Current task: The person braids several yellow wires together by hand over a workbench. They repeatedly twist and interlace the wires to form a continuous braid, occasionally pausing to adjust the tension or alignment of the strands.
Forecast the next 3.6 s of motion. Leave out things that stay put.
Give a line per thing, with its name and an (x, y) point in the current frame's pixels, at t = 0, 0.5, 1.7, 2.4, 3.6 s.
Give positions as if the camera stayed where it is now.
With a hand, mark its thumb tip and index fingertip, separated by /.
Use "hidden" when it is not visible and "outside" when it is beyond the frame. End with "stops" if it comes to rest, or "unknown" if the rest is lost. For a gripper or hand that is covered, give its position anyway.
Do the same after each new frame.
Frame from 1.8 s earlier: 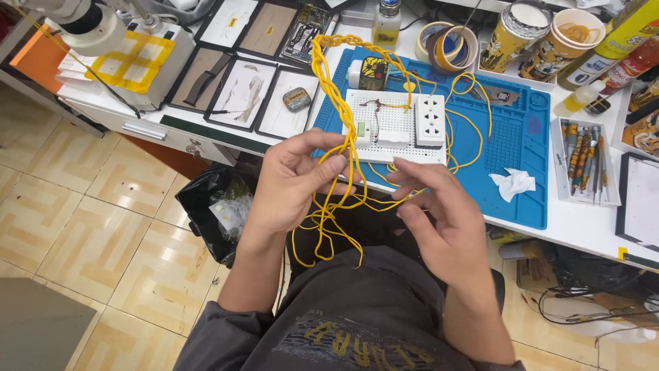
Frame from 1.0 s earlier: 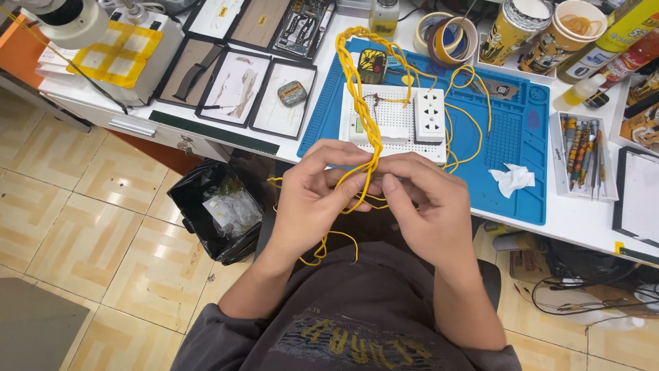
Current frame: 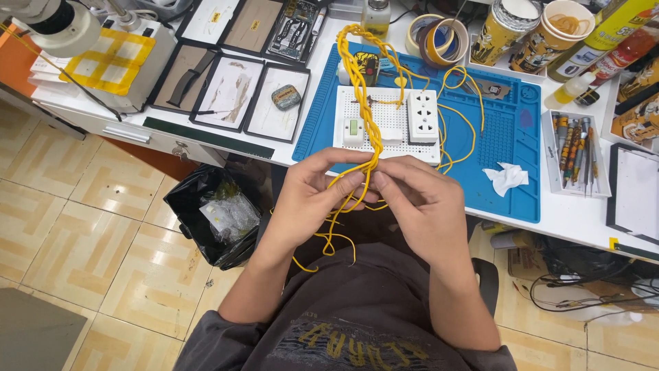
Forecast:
bundle of yellow wires: (372, 132) (341, 146) (335, 148) (336, 156) (319, 106)
left hand: (363, 177)/(371, 154) (366, 180)/(355, 162) (351, 174)/(349, 164) (369, 185)/(370, 174) (326, 135)/(324, 129)
right hand: (378, 176)/(369, 166) (376, 187)/(362, 161) (373, 178)/(354, 153) (369, 181)/(363, 170) (362, 211)/(349, 208)

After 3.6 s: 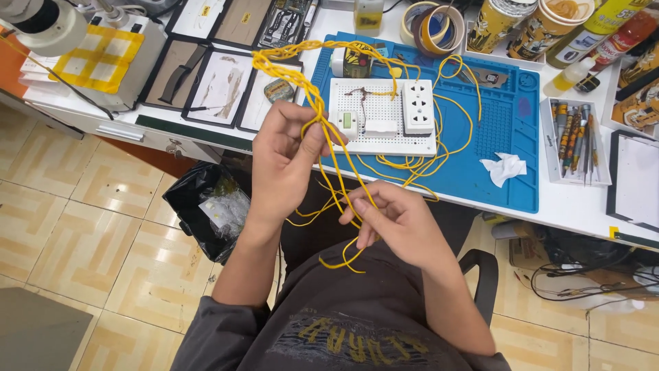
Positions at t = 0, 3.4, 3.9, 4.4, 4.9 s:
bundle of yellow wires: (312, 98) (307, 125) (317, 114) (262, 50) (329, 139)
right hand: (359, 205)/(346, 201) (310, 183)/(303, 186) (307, 207)/(318, 194) (320, 267)/(313, 255) (356, 193)/(357, 155)

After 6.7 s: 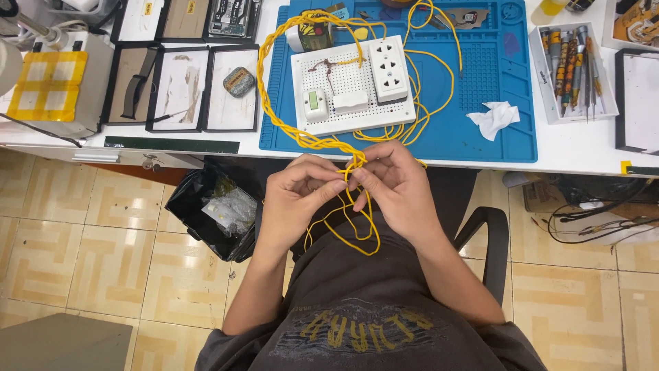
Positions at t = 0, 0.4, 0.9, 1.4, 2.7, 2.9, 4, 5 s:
bundle of yellow wires: (329, 144) (322, 160) (328, 157) (325, 157) (320, 155) (319, 155) (299, 152) (357, 127)
left hand: (343, 183)/(341, 172) (341, 184)/(342, 173) (344, 184)/(347, 175) (342, 181)/(343, 173) (336, 184)/(343, 167) (339, 184)/(344, 166) (303, 158)/(344, 178) (360, 190)/(361, 156)
right hand: (358, 172)/(360, 158) (356, 180)/(354, 167) (364, 182)/(356, 165) (365, 187)/(357, 164) (370, 173)/(351, 152) (366, 174)/(349, 151) (329, 211)/(342, 232) (365, 165)/(357, 177)

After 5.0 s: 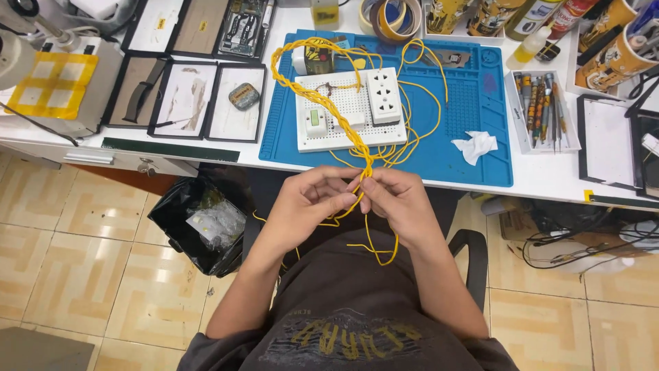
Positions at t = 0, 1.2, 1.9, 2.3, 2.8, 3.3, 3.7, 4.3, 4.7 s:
bundle of yellow wires: (356, 141) (346, 140) (336, 142) (351, 138) (341, 133) (324, 139) (326, 138) (330, 141) (322, 143)
left hand: (357, 199)/(358, 169) (338, 172)/(343, 166) (346, 179)/(343, 169) (346, 178)/(341, 167) (340, 174)/(336, 165) (342, 176)/(333, 168) (344, 176)/(337, 167) (343, 187)/(337, 178) (340, 191)/(337, 175)
right hand: (362, 177)/(353, 187) (363, 185)/(352, 172) (359, 184)/(351, 171) (356, 182)/(355, 173) (349, 184)/(347, 170) (346, 195)/(343, 165) (351, 195)/(345, 167) (364, 185)/(342, 172) (355, 174)/(337, 160)

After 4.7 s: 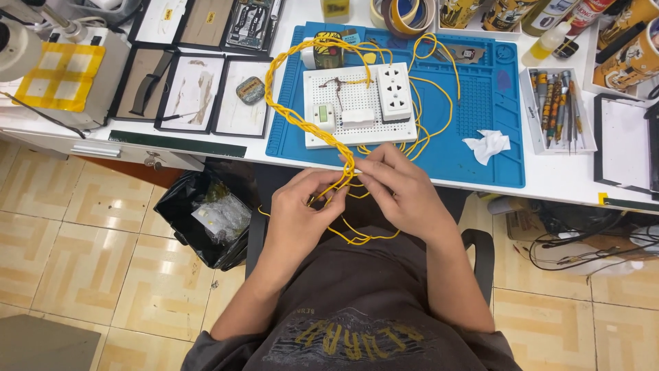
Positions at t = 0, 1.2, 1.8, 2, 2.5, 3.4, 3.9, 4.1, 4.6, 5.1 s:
bundle of yellow wires: (332, 140) (412, 106) (450, 101) (427, 112) (412, 121) (400, 123) (394, 127) (394, 126) (389, 125) (359, 133)
left hand: (349, 190)/(346, 173) (340, 196)/(341, 178) (277, 224)/(275, 217) (287, 202)/(294, 184) (392, 183)/(392, 173) (386, 189)/(381, 169) (371, 171)/(376, 167) (370, 172)/(375, 169) (374, 176)/(377, 166) (361, 181)/(364, 166)
right hand: (364, 173)/(347, 159) (402, 142)/(397, 139) (435, 140)/(428, 138) (415, 148)/(409, 146) (408, 163)/(401, 160) (395, 158)/(391, 158) (392, 164)/(394, 160) (391, 161)/(393, 158) (389, 162)/(389, 154) (390, 170)/(385, 161)

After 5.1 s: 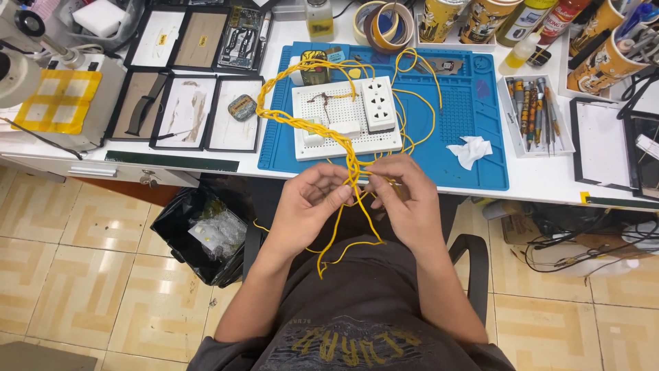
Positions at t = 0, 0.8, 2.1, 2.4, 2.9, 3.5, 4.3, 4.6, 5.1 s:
bundle of yellow wires: (343, 142) (337, 143) (322, 164) (326, 158) (336, 153) (340, 149) (334, 158) (346, 154) (364, 146)
left hand: (348, 188)/(350, 174) (348, 183)/(345, 171) (351, 186)/(340, 176) (354, 191)/(338, 176) (344, 193)/(344, 176) (346, 198)/(352, 179) (354, 207)/(352, 181) (355, 201)/(354, 179) (373, 213)/(367, 174)
right hand: (375, 177)/(369, 168) (362, 187)/(357, 175) (361, 185)/(359, 174) (363, 186)/(362, 175) (352, 190)/(361, 181) (355, 191)/(350, 166) (355, 192)/(352, 175) (365, 187)/(362, 173) (377, 178)/(376, 168)

